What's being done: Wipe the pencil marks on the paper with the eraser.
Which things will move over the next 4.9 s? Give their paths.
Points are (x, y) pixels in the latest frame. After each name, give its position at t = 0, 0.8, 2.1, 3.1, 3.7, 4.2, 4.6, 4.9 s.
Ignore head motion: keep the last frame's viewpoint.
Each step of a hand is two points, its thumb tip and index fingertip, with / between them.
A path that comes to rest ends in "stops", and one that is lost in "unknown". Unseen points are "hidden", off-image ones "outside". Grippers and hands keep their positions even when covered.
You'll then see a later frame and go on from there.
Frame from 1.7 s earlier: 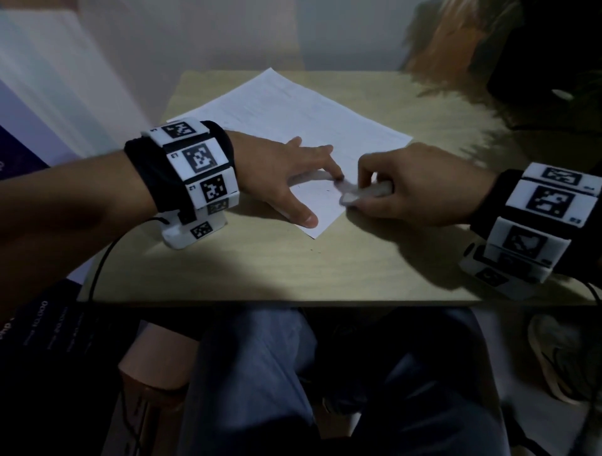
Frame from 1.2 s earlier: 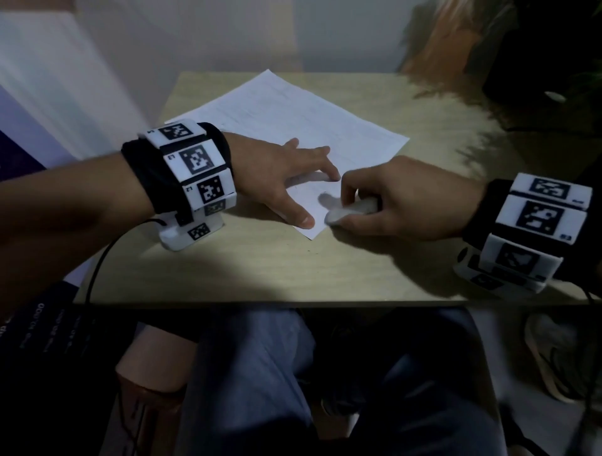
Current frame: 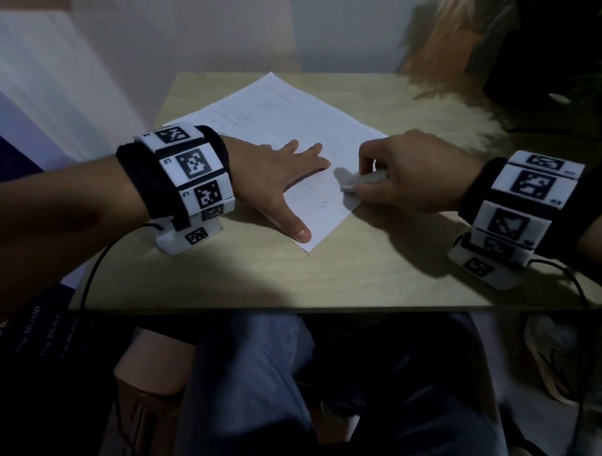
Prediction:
white oblong eraser: (365, 181) (369, 208) (364, 195) (352, 196) (352, 188) (360, 197) (364, 201) (359, 203)
left hand: (307, 235)/(324, 159) (307, 238)/(342, 172) (315, 228)/(336, 164) (315, 230)/(338, 165) (314, 229)/(337, 166) (329, 223)/(330, 168) (320, 220)/(335, 165) (323, 219)/(335, 166)
right hand: (344, 184)/(368, 176) (353, 218)/(374, 201) (346, 196)/(367, 186) (335, 199)/(356, 189) (334, 192)/(354, 180) (345, 201)/(365, 192) (354, 210)/(367, 197) (349, 212)/(360, 199)

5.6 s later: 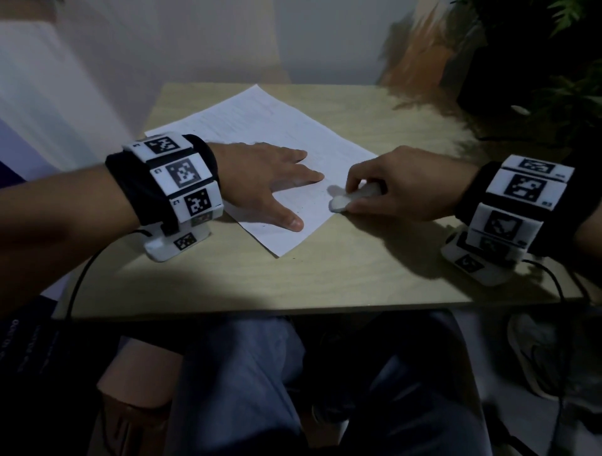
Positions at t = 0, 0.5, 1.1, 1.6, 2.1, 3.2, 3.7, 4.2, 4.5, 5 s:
white oblong eraser: (356, 196) (374, 177) (352, 189) (354, 183) (335, 194) (339, 183) (344, 180) (325, 210) (343, 180) (350, 190)
left hand: (304, 225)/(319, 172) (301, 224)/(318, 173) (302, 224)/(317, 172) (299, 231)/(311, 177) (301, 230)/(314, 171) (301, 228)/(317, 167) (287, 219)/(317, 171) (291, 219)/(319, 172) stops
right hand: (345, 205)/(354, 196) (354, 181)/(374, 175) (330, 194)/(353, 190) (332, 187)/(352, 180) (319, 199)/(340, 190) (321, 180)/(346, 178) (327, 176)/(353, 177) (310, 219)/(331, 209) (325, 177)/(353, 177) (332, 196)/(357, 190)

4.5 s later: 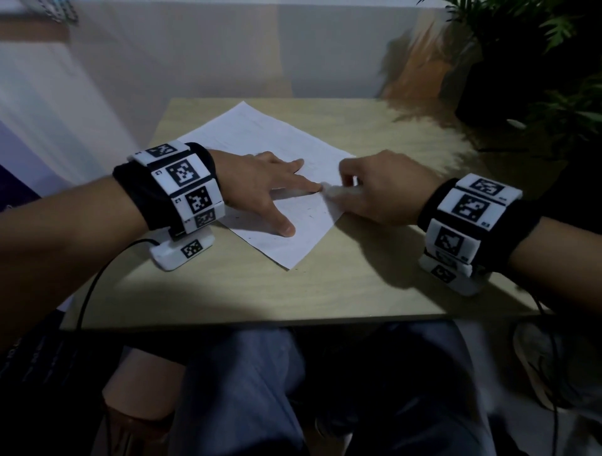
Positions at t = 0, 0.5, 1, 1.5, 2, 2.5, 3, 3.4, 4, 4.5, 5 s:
white oblong eraser: (344, 192) (351, 202) (350, 197) (328, 214) (362, 183) (357, 181) (345, 203) (354, 195) (348, 199) (362, 183) (348, 194)
left hand: (294, 230)/(320, 181) (294, 230)/(320, 183) (294, 224)/(320, 182) (288, 213)/(319, 182) (308, 216)/(313, 188) (307, 225)/(322, 182) (304, 218)/(319, 181) stops
right hand: (326, 189)/(354, 189) (333, 208)/(358, 202) (331, 192)/(361, 191) (313, 219)/(334, 209) (343, 181)/(369, 181) (340, 184)/(361, 178) (335, 204)/(353, 196) (341, 198)/(360, 190) (340, 200)/(354, 193) (348, 183)/(365, 178) (336, 197)/(356, 191)

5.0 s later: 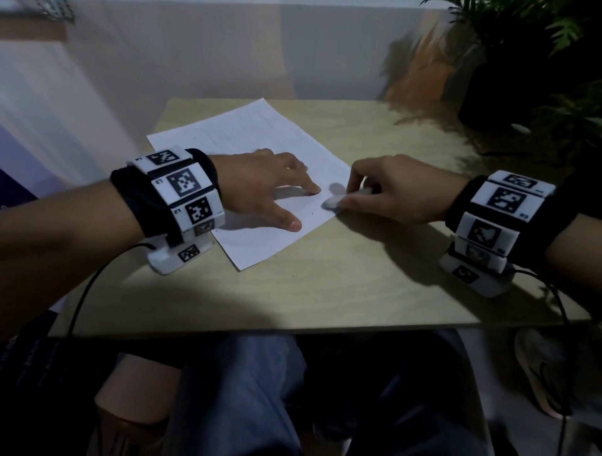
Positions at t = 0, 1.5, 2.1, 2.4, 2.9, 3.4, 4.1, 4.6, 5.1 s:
white paper sheet: (254, 166) (259, 165) (265, 163) stops
white oblong eraser: (347, 198) (349, 206) (356, 200) (357, 201) (363, 193) (349, 217) (367, 193) (362, 205) (341, 223)
right hand: (335, 201)/(356, 196) (335, 208)/(359, 200) (343, 199)/(366, 196) (343, 202)/(363, 197) (348, 197)/(371, 191) (345, 221)/(357, 212) (351, 194)/(372, 190) (347, 209)/(368, 203) (339, 226)/(344, 218)

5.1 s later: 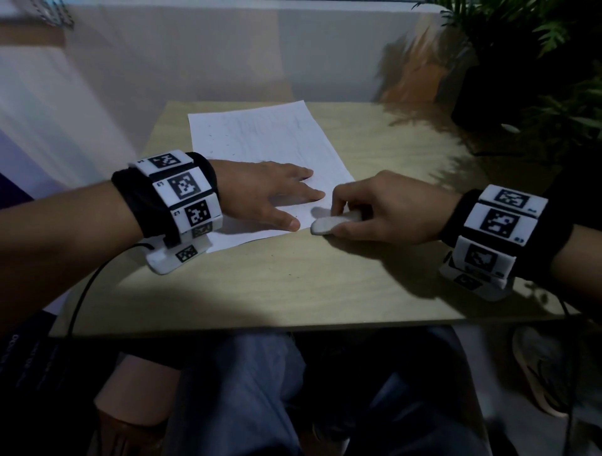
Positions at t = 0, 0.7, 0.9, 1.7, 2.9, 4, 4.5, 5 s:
white paper sheet: (266, 165) (287, 156) (290, 164) (325, 166) (334, 169) (338, 170) stops
white oblong eraser: (337, 222) (355, 184) (333, 191) (315, 209) (315, 212) (313, 218) (307, 229) (316, 210)
left hand: (298, 224)/(320, 189) (294, 217)/(301, 195) (297, 206)/(298, 186) (285, 215)/(305, 193) (286, 216)/(309, 194) (288, 217)/(311, 193) (285, 210)/(291, 170) (285, 210)/(292, 170)
right hand: (334, 225)/(340, 217) (347, 185)/(365, 177) (329, 194)/(338, 184) (312, 218)/(313, 207) (307, 226)/(308, 212) (308, 225)/(309, 214) (302, 227)/(306, 223) (306, 214)/(312, 210)

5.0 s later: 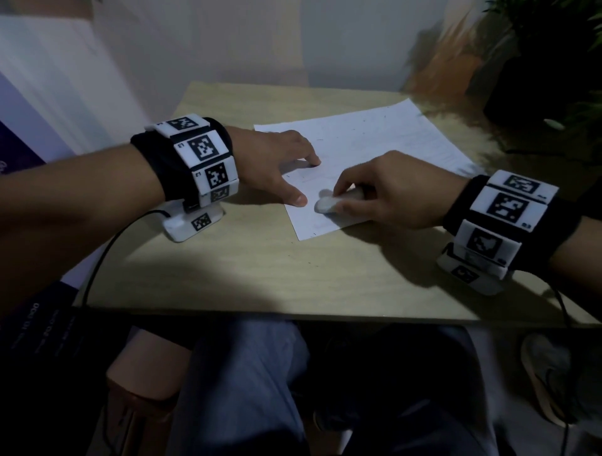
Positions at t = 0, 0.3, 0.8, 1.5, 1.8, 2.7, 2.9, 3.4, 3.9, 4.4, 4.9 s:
white paper sheet: (367, 160) (367, 160) (370, 162) (374, 167) (380, 171) stops
white oblong eraser: (340, 199) (340, 199) (337, 204) (332, 218) (338, 186) (333, 218) (334, 207) (340, 188) (329, 218) (338, 197) (334, 223)
left hand: (306, 198)/(314, 158) (306, 199)/(314, 158) (310, 202)/(328, 160) (299, 222)/(325, 169) (304, 223)/(330, 168) (300, 225)/(330, 171) (301, 225)/(331, 172) (301, 226)/(331, 170) stops
right hand: (330, 202)/(335, 199) (332, 201)/(337, 197) (333, 211)/(338, 198) (331, 223)/(343, 210) (332, 188)/(339, 182) (333, 219)/(334, 208) (330, 216)/(332, 202) (332, 187)/(335, 183) (323, 221)/(331, 217) (327, 199)/(339, 197) (329, 225)/(337, 220)

